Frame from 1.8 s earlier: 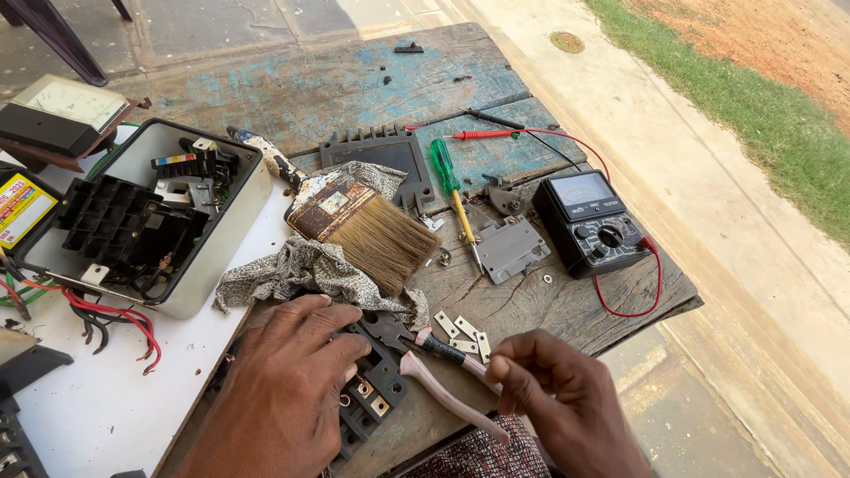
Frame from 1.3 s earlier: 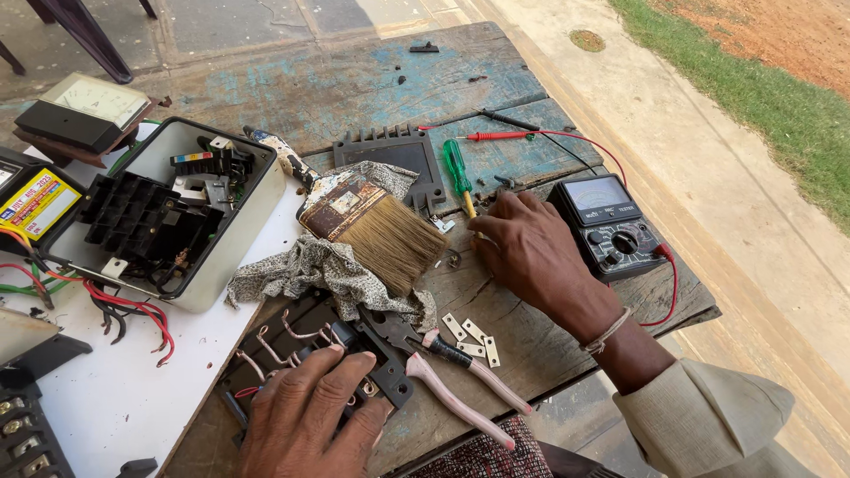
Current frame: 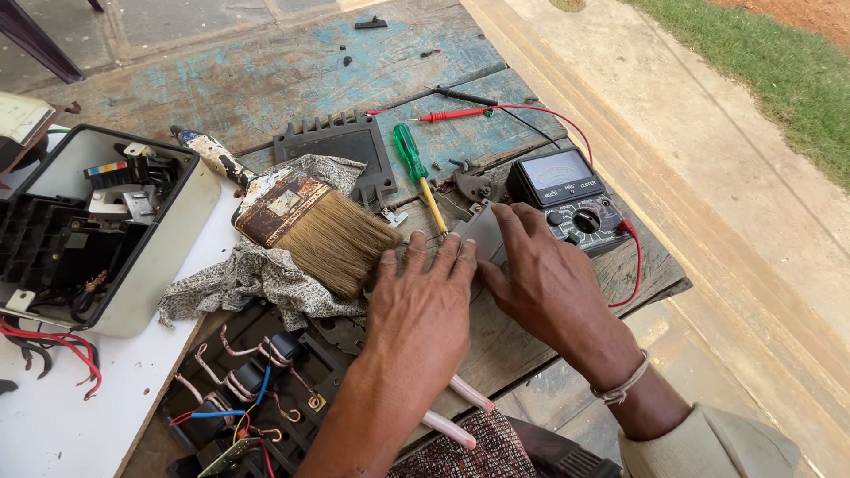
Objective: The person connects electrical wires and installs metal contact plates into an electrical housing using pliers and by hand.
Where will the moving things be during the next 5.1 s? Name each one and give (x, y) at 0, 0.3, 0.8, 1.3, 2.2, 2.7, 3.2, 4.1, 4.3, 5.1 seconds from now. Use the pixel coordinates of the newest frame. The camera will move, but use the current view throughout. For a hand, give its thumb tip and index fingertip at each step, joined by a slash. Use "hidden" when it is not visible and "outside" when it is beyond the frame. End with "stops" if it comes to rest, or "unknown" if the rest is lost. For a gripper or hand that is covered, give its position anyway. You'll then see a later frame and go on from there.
grey metal mounting plate: (483, 235) (482, 246) (427, 202) stops
left hand: (453, 298)/(466, 236) (448, 287)/(452, 232) (427, 306)/(418, 241) (424, 310)/(410, 253) (459, 328)/(458, 250) (459, 336)/(466, 258) (455, 340)/(461, 268) (450, 336)/(459, 267) (449, 336)/(460, 267) (461, 330)/(463, 272)
right hand: (481, 266)/(501, 200) (471, 278)/(493, 202) (427, 237)/(434, 170) (508, 228)/(496, 213) (491, 279)/(473, 241) (501, 283)/(493, 262) (485, 292)/(481, 270) (516, 274)/(513, 233) (512, 273)/(498, 240) (522, 284)/(523, 268)

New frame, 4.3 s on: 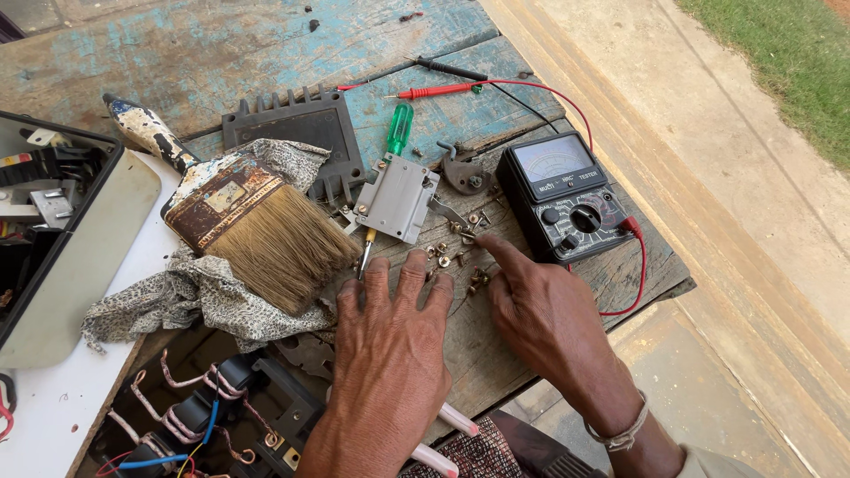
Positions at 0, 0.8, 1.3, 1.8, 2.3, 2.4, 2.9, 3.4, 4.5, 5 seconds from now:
small silver washer: (510, 274) (508, 279) (477, 347) hidden hidden hidden hidden hidden hidden hidden
left hand: (427, 351)/(441, 271) (441, 344)/(445, 277) (464, 365)/(471, 342) (435, 364)/(437, 338) (431, 361)/(429, 343) (430, 362)/(428, 343) (430, 363)/(426, 343) (430, 365)/(425, 341) (419, 355)/(414, 337) (417, 354)/(412, 337)
right hand: (501, 278)/(485, 238) (511, 291)/(512, 272) (489, 337)/(479, 350) (480, 309)/(466, 276) (467, 285)/(453, 249) (463, 299)/(445, 262) (466, 263)/(462, 242) (458, 272)/(458, 253) (444, 313)/(448, 293) (447, 319)/(461, 250)

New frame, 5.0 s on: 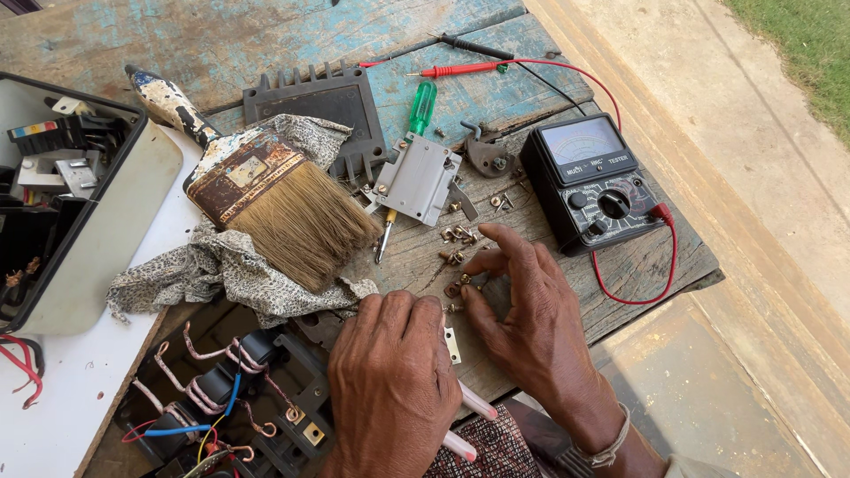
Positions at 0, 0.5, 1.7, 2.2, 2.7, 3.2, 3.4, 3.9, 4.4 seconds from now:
small silver washer: hidden hidden (480, 324) (480, 326) (472, 323) (471, 326) (469, 330) (469, 352) hidden
small brass screw: hidden (481, 288) (493, 327) (488, 328) (502, 325) (479, 334) (476, 337) (471, 355) (450, 416)
left hand: (437, 328)/(433, 311) (438, 330)/(436, 312) (475, 327)/(475, 320) (476, 331)/(475, 322) (466, 329)/(466, 325) (463, 331)/(464, 323) (461, 334)/(463, 329) (453, 368)/(457, 364) (415, 456)/(408, 439)
right hand: (467, 295)/(485, 226) (485, 313)/(488, 275) (510, 328)/(494, 316) (509, 329)/(494, 319) (515, 329)/(500, 313) (491, 339)/(480, 325) (487, 345)/(476, 323) (490, 363)/(479, 341) (481, 396)/(457, 375)

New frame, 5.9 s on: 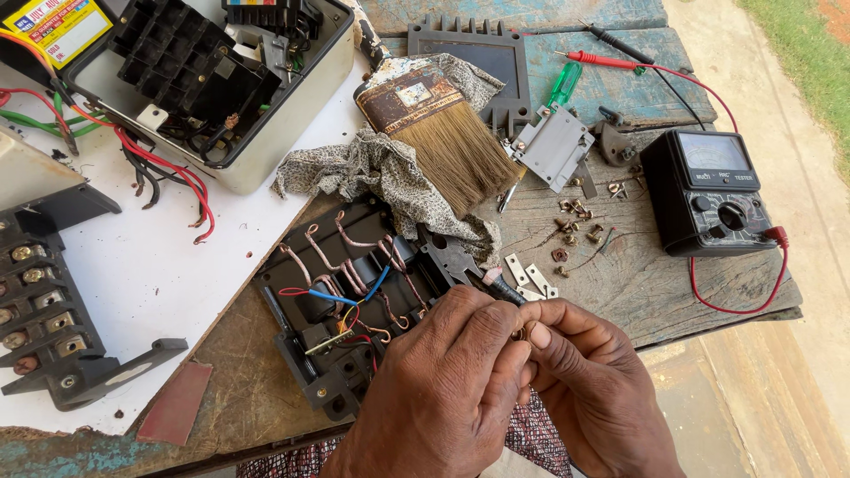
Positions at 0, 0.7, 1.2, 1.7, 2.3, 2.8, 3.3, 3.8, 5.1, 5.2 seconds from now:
small brass screw: (522, 333) (519, 338) (473, 321) (429, 304) hidden hidden hidden (407, 295) hidden hidden
left hand: (522, 345)/(524, 310) (506, 344)/(516, 319) (487, 370)/(505, 337) (390, 303)/(399, 296) (395, 301)/(414, 283) (397, 300)/(415, 277) (406, 303)/(407, 278) (409, 305)/(405, 283) (420, 297)/(419, 285) (412, 293)/(418, 283)
right hand: (544, 327)/(514, 321) (540, 334)/(510, 324) (525, 349)/(502, 336) (448, 325)/(439, 293) (435, 335)/(413, 308) (438, 343)/(409, 308) (450, 324)/(407, 304) (447, 328)/(421, 304) (435, 326)/(414, 307) (436, 329)/(415, 307)

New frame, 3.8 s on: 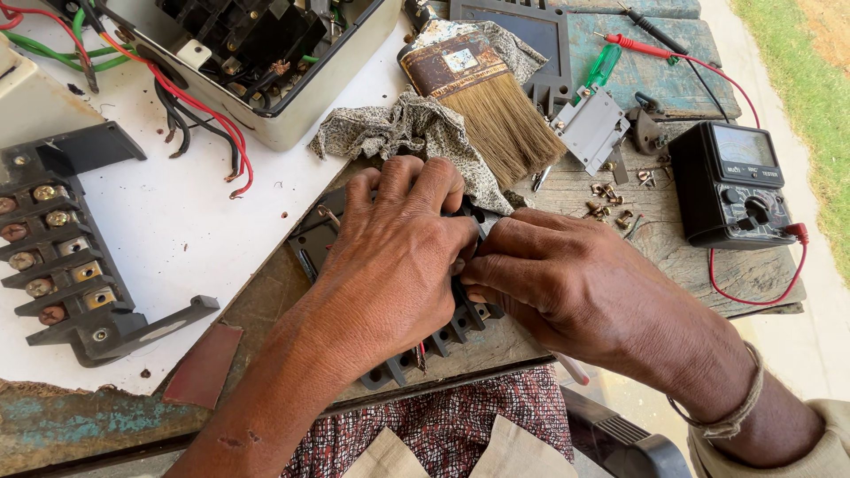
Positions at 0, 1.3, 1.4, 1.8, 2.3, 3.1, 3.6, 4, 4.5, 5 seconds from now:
left hand: (451, 278)/(448, 256) (462, 270)/(460, 259) (454, 267)/(460, 257) (443, 271)/(457, 267) (442, 273)/(461, 259) (443, 270)/(454, 271) (437, 266)/(458, 259) (442, 271)/(457, 267) (439, 271)/(459, 268) (446, 275)/(456, 271)
right hand: (498, 301)/(475, 275) (488, 298)/(468, 278) (489, 301)/(470, 277) (493, 318)/(490, 298) (485, 312)/(476, 283) (488, 312)/(472, 281) (485, 317)/(463, 263) (488, 316)/(469, 286) (487, 313)/(463, 272) (489, 311)/(463, 280)

